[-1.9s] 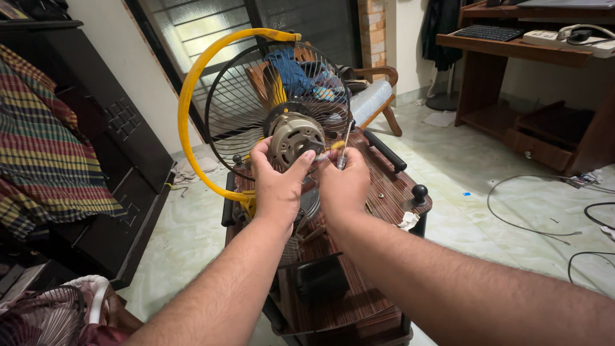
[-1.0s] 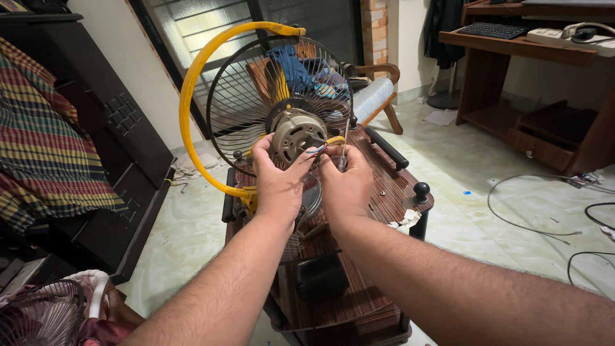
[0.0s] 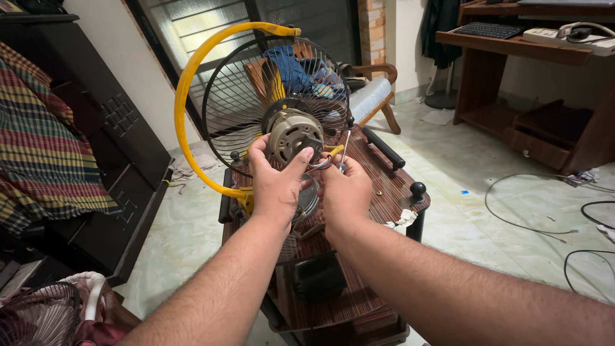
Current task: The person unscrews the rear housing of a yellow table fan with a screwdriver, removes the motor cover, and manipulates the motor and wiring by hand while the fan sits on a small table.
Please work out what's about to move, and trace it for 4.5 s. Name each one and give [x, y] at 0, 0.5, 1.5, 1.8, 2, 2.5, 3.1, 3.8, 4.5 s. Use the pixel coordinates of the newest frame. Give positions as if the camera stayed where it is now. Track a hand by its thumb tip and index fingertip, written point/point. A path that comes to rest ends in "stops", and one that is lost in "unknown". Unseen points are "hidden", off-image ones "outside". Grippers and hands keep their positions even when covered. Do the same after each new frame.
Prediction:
clear-handled screwdriver: [342, 161] [334, 187] [332, 182] [332, 182] [332, 181] [337, 180] [337, 182] [341, 189] [345, 191]
right hand: [321, 159]/[323, 158] [338, 190]/[334, 188] [334, 184]/[333, 176] [334, 185]/[334, 177] [333, 184]/[333, 175] [336, 170]/[327, 174] [338, 170]/[335, 173] [336, 173]/[337, 178] [342, 178]/[345, 185]

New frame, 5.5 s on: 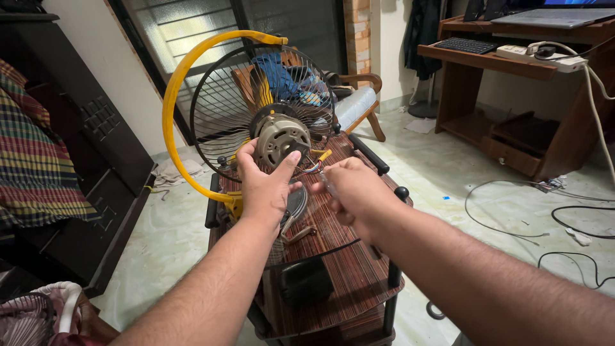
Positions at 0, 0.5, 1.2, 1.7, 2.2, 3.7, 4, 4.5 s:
clear-handled screwdriver: [326, 181] [325, 185] [317, 179] [311, 176] [317, 180] [318, 181] [312, 175] [318, 184]
right hand: [326, 169]/[330, 174] [322, 173]/[326, 177] [318, 170]/[316, 172] [310, 179]/[316, 176] [315, 167]/[313, 174] [316, 172]/[320, 175] [314, 175]/[323, 177] [317, 178]/[316, 181]

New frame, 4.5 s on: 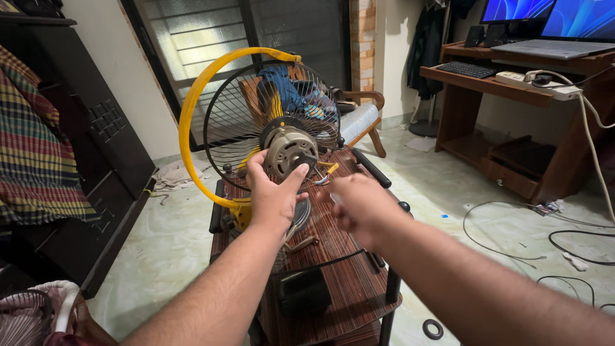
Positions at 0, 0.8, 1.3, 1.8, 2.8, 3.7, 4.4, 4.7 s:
clear-handled screwdriver: [332, 193] [332, 180] [332, 178] [335, 180] [325, 179] [326, 178] [333, 186] [330, 182]
right hand: [331, 186]/[329, 190] [336, 184]/[339, 181] [336, 186]/[344, 179] [338, 186]/[341, 173] [326, 181]/[336, 178] [329, 181]/[337, 178] [334, 176]/[331, 183] [330, 185]/[338, 181]

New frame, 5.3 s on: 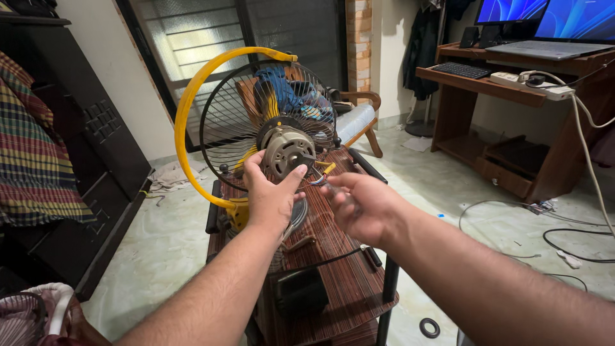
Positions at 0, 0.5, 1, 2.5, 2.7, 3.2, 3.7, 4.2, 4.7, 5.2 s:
yellow table fan: [279, 129] [278, 130] [278, 130] [279, 132] [279, 133] [279, 134] [279, 134] [281, 138] stops
clear-handled screwdriver: [331, 187] [329, 182] [326, 181] [325, 184] [324, 185] [336, 198] [372, 192] [366, 205] [371, 213] [367, 217]
small black capacitor: [305, 162] [304, 163] [304, 163] [305, 167] [307, 167] [306, 169] [306, 170] [310, 177] [314, 179] [316, 181]
left hand: [304, 167]/[268, 153] [303, 169]/[267, 153] [302, 168]/[267, 153] [304, 172]/[268, 155] [305, 172]/[269, 156] [304, 174]/[269, 158] [305, 177]/[268, 158] [308, 181]/[272, 163] [312, 184]/[274, 165] [312, 189]/[274, 168]
right hand: [332, 179]/[330, 185] [331, 188]/[340, 184] [326, 188]/[337, 184] [327, 188]/[336, 185] [327, 190]/[330, 190] [335, 186]/[342, 189] [375, 197]/[371, 188] [371, 215]/[364, 210] [371, 222]/[367, 217] [369, 223]/[369, 219]

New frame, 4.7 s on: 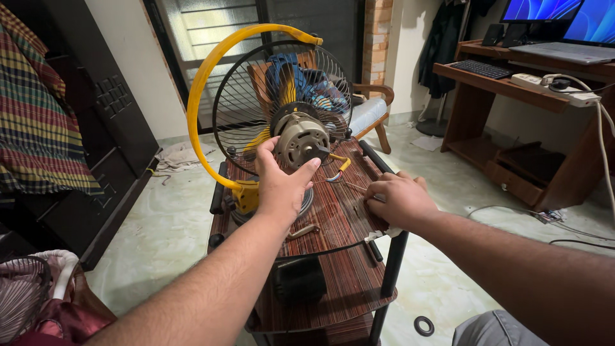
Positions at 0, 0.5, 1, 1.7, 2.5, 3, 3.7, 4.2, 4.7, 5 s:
small black capacitor: [319, 155] [321, 157] [322, 159] [318, 172] stops
yellow-sleeved wire bundle: [345, 164] [345, 164] [345, 164] [345, 164] [345, 164] [345, 164] [345, 164] [345, 164] [321, 184] [334, 172]
U-shaped metal bracket: [302, 232] [302, 232] hidden hidden hidden hidden [288, 237] stops
left hand: [317, 160]/[281, 139] [317, 164]/[281, 142] [322, 145]/[297, 166] [309, 162]/[310, 172] [310, 178]/[332, 171] [303, 180]/[322, 178] [292, 242]/[276, 219] stops
right hand: [372, 205]/[369, 201] [370, 206]/[371, 202] [369, 205]/[369, 200] [369, 208]/[368, 204] [367, 211]/[368, 206] [365, 211]/[365, 206] [365, 208]/[364, 203] [370, 164]/[370, 165] [337, 165]/[337, 173] [340, 179]/[349, 182]

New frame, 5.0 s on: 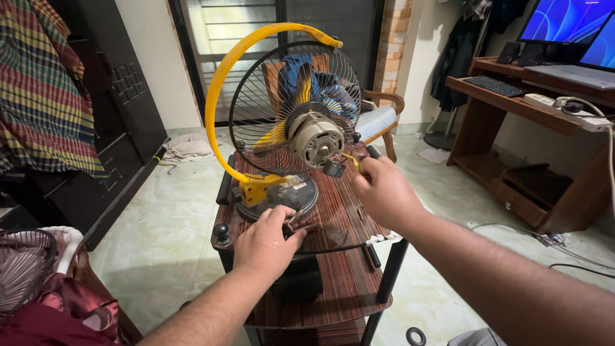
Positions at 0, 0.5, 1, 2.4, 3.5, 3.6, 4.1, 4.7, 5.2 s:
yellow-sleeved wire bundle: [354, 162] [358, 165] [358, 165] [355, 180] [355, 180] [355, 180] [355, 180] [355, 180] hidden
U-shaped metal bracket: [300, 227] [295, 221] [327, 172] [334, 156] [330, 162] stops
left hand: [303, 234]/[289, 214] [301, 228]/[288, 210] [326, 175]/[326, 188] [332, 156]/[328, 169] [303, 134]/[327, 160] [306, 133]/[335, 166] [297, 120]/[350, 151] [295, 125]/[351, 148] [296, 127]/[351, 147]
right hand: [353, 176]/[361, 180] [361, 185]/[365, 184] [360, 176]/[368, 165] [337, 181]/[342, 151] stops

